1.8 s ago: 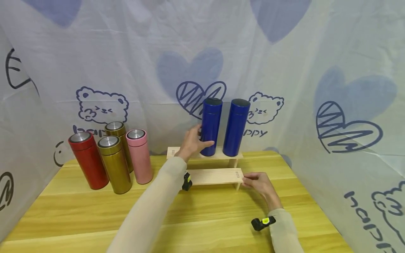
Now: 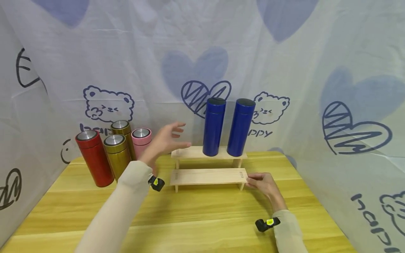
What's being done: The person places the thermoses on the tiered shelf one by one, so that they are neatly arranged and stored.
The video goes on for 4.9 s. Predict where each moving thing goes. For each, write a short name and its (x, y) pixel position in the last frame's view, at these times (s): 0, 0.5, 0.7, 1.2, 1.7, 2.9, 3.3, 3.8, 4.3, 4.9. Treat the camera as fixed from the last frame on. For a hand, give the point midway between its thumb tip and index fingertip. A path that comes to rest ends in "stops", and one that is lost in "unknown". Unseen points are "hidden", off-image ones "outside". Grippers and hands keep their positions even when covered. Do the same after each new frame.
pink thermos: (142, 147) (142, 147) (142, 147) (142, 147) (142, 147) (149, 153) (151, 154) (153, 153) (154, 147) (159, 142)
left hand: (188, 133) (175, 139) (170, 143) (159, 156) (149, 160) (147, 155) (149, 155) (151, 153) (151, 148) (155, 142)

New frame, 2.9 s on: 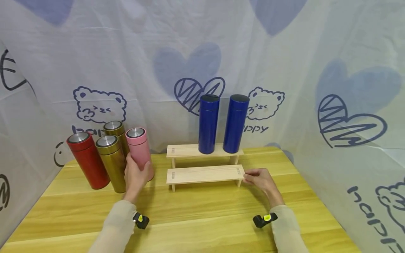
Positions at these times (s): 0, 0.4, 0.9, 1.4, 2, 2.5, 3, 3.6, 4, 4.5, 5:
pink thermos: (140, 154) (143, 154) (144, 154) (145, 148) (149, 142) (152, 137) (155, 132) (163, 133) (166, 133) (172, 131) (175, 129)
left hand: (142, 155) (144, 155) (146, 154) (146, 148) (149, 142) (151, 137) (155, 133) (163, 133) (167, 133) (172, 132) (175, 130)

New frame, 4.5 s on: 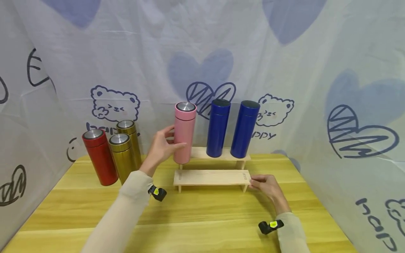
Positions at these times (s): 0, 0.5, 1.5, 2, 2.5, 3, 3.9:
pink thermos: (184, 133) (187, 131) (192, 128) stops
left hand: (182, 133) (185, 132) (191, 127) (190, 127) (190, 127) (189, 127) (173, 140)

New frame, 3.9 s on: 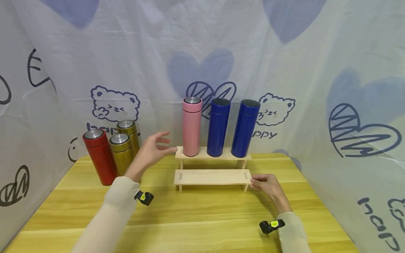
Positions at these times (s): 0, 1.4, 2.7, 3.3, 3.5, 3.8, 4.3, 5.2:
gold thermos: (124, 160) (124, 160) (124, 160) (126, 162) (126, 162) (126, 162) (128, 160) (144, 158)
left hand: (173, 139) (132, 178) (126, 172) (129, 170) (130, 170) (131, 170) (133, 169) (148, 167)

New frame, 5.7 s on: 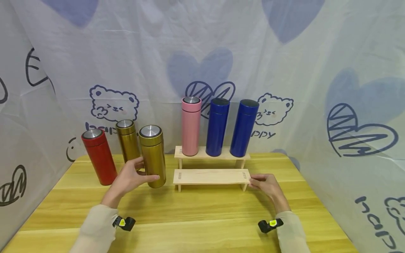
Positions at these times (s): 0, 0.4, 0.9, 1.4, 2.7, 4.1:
gold thermos: (153, 157) (165, 154) (177, 153) (192, 152) (231, 152) (241, 154)
left hand: (156, 164) (165, 162) (177, 161) (191, 160) (224, 160) (236, 160)

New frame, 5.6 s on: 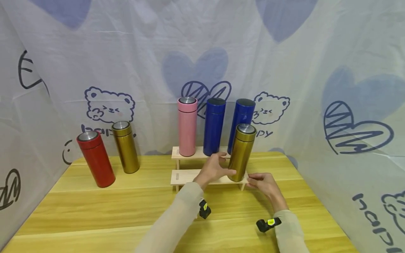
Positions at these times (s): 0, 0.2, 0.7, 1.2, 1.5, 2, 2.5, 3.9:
left hand: (228, 160) (223, 158) (202, 163) (172, 159) (153, 161) (128, 170) (107, 177) (104, 168)

